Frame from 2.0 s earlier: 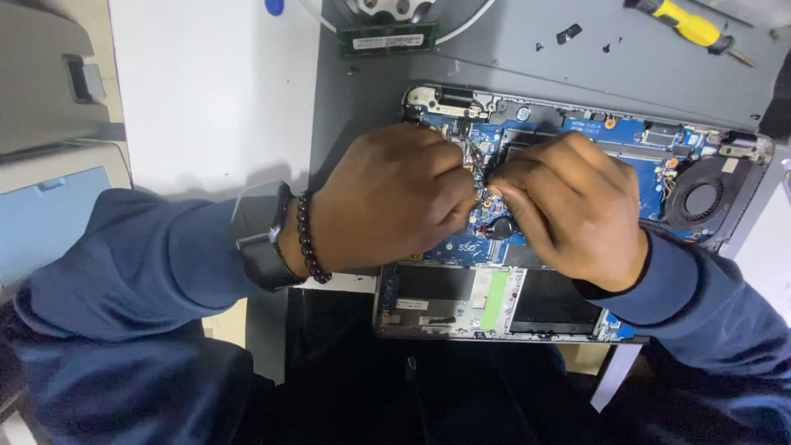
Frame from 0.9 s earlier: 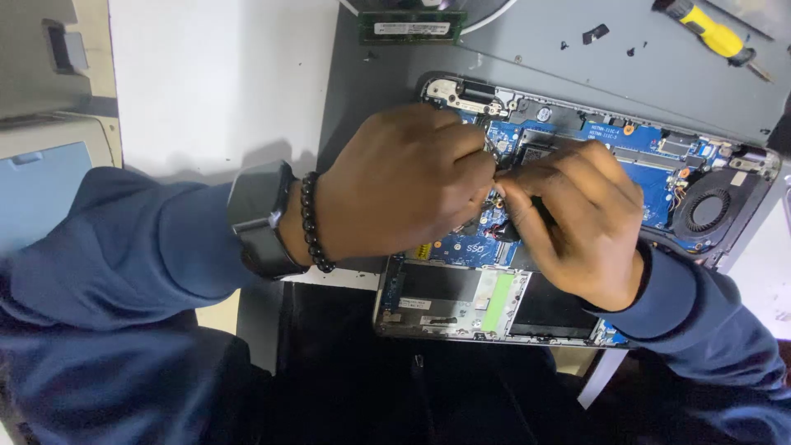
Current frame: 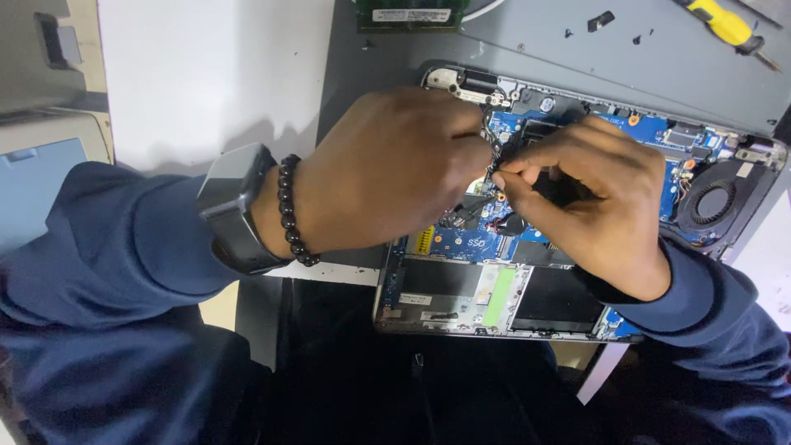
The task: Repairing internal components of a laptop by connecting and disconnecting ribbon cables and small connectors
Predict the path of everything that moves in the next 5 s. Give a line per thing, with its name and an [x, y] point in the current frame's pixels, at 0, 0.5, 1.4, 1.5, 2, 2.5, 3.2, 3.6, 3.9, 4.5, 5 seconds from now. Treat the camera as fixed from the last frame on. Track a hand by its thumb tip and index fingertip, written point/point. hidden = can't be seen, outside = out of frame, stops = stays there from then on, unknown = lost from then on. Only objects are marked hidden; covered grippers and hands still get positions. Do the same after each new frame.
left hand: [461, 162]/[444, 170] [468, 149]/[444, 170] [456, 154]/[427, 174] [452, 151]/[424, 173] [449, 147]/[411, 180] [454, 152]/[419, 175] [459, 150]/[416, 179] [459, 148]/[417, 178] [465, 157]/[434, 174] [457, 171]/[424, 181] [460, 169]/[438, 177]
right hand: [499, 165]/[509, 171] [499, 172]/[508, 174] [503, 173]/[502, 173] [502, 175]/[503, 175] [503, 176]/[507, 173] [503, 172]/[499, 169] [502, 176]/[505, 171] [504, 178]/[507, 177] [500, 177]/[510, 182] [510, 186]/[509, 181] [515, 186]/[509, 181]

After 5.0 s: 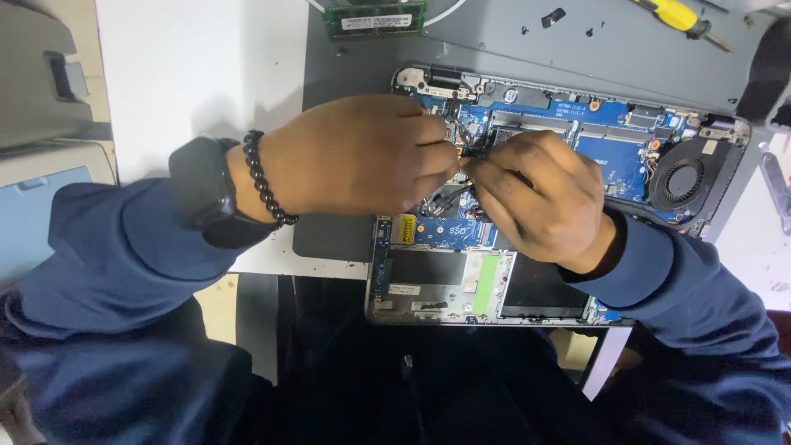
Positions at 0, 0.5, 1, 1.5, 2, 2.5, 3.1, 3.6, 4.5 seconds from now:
thin black antenna cable with small connector: [467, 157] [472, 164] [472, 176] [471, 175] [463, 176] [457, 175] [460, 176] stops
left hand: [432, 161]/[412, 170] [439, 163]/[419, 169] [452, 173]/[449, 167] [452, 192]/[454, 164] [430, 172]/[414, 165] [433, 173]/[417, 170] [423, 172]/[399, 177] [423, 172]/[396, 176] [430, 181]/[407, 180]
right hand: [476, 168]/[473, 166] [515, 167]/[502, 161] [496, 192]/[481, 183] [482, 187]/[477, 178] [485, 184]/[475, 183] [472, 186]/[472, 180] [479, 173]/[470, 176] [487, 166]/[477, 175] [486, 172]/[472, 172]

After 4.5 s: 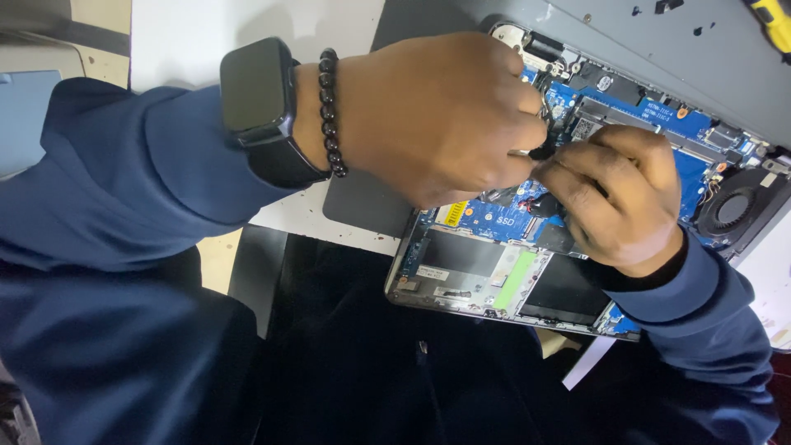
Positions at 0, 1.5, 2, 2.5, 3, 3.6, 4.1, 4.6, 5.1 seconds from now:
thin black antenna cable with small connector: [538, 162] [538, 165] [541, 166] [548, 165] [556, 164] [554, 164] [552, 163] [537, 161] [534, 161]
left hand: [499, 162]/[473, 156] [497, 158]/[505, 162] [513, 151]/[503, 161] [520, 161]/[516, 159] [545, 162]/[522, 157] [543, 156]/[517, 150] [539, 143]/[518, 147] [524, 153]/[490, 155] [508, 143]/[475, 158]
right hand: [565, 164]/[543, 161] [560, 174]/[550, 168] [556, 187]/[559, 195] [563, 208]/[568, 209] [570, 208]/[572, 202] [573, 189]/[576, 182] [563, 167]/[595, 185] [558, 180]/[566, 188] [557, 173]/[578, 206]

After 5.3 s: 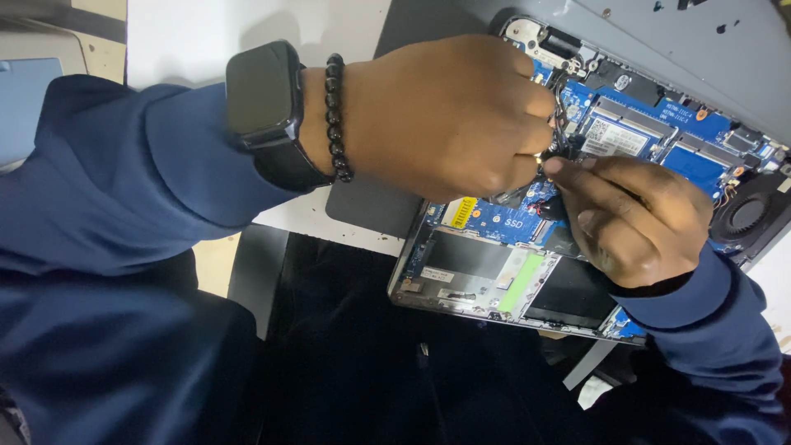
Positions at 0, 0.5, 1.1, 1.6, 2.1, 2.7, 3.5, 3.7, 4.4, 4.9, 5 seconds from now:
left hand: [516, 139]/[481, 156] [512, 146]/[480, 157] [520, 149]/[478, 159] [530, 157]/[485, 158] [523, 152]/[487, 155] [518, 148]/[477, 154] [523, 147]/[479, 151] [524, 151]/[483, 151] [520, 153]/[485, 153] [508, 162]/[501, 147] [502, 157]/[502, 145]
right hand: [562, 169]/[603, 227] [577, 185]/[599, 222] [569, 184]/[586, 218] [571, 185]/[581, 213] [564, 168]/[588, 216] [570, 183]/[587, 211] [580, 185]/[585, 224] [581, 186]/[584, 221] [561, 204]/[573, 219] [562, 201]/[577, 221] [561, 202]/[579, 226]

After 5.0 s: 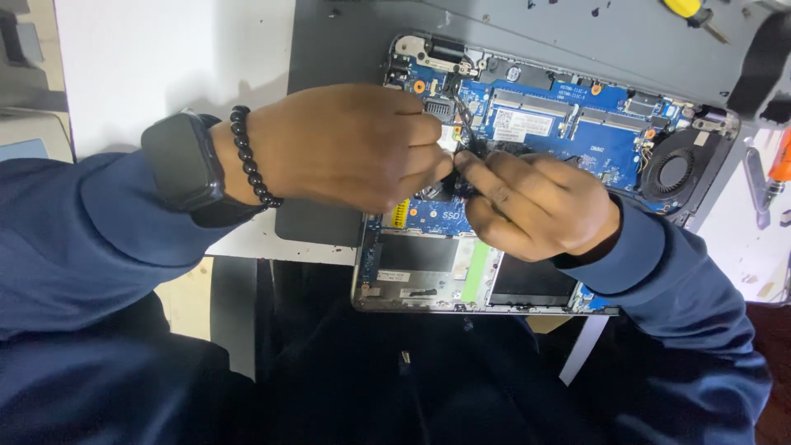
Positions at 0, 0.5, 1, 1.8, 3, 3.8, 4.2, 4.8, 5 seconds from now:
left hand: [423, 160]/[420, 150] [436, 147]/[407, 154] [432, 153]/[402, 158] [435, 157]/[403, 159] [429, 151]/[416, 154] [433, 164]/[410, 157] [437, 160]/[419, 154] [441, 152]/[397, 167] [435, 147]/[390, 169]
right hand: [471, 191]/[493, 210] [473, 190]/[492, 209] [468, 154]/[499, 201] [471, 166]/[496, 204] [476, 185]/[494, 205] [474, 187]/[489, 204] [467, 182]/[482, 192] [473, 173]/[476, 168] [480, 161]/[479, 164]

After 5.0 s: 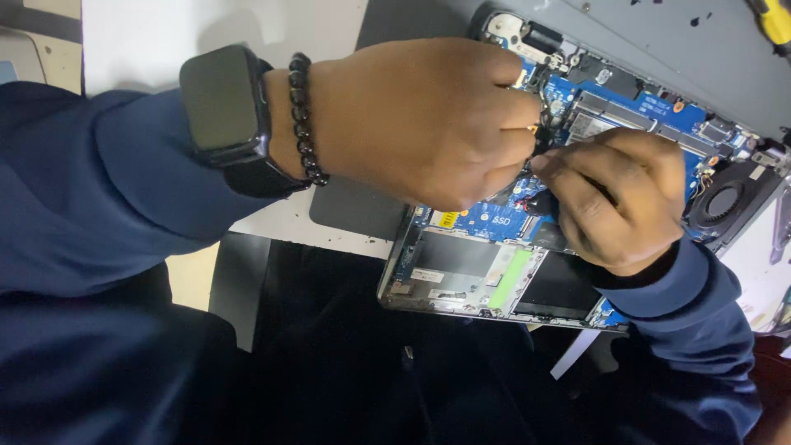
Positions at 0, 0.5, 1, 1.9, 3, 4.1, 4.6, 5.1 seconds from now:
thin black antenna cable with small connector: [533, 159] [536, 156] hidden hidden [530, 155] [552, 159] stops
left hand: [510, 138]/[451, 155] [513, 151]/[458, 153] [484, 141]/[436, 164] [464, 164]/[440, 161] [502, 145]/[452, 156] [548, 160]/[522, 146] [534, 144]/[522, 147] [538, 131]/[514, 150]
right hand: [553, 160]/[548, 163] [546, 163]/[552, 164] [568, 162]/[546, 164] [565, 158]/[545, 161] [539, 156]/[546, 163] [561, 171]/[569, 154] [564, 172]/[557, 161] [550, 160]/[555, 157]

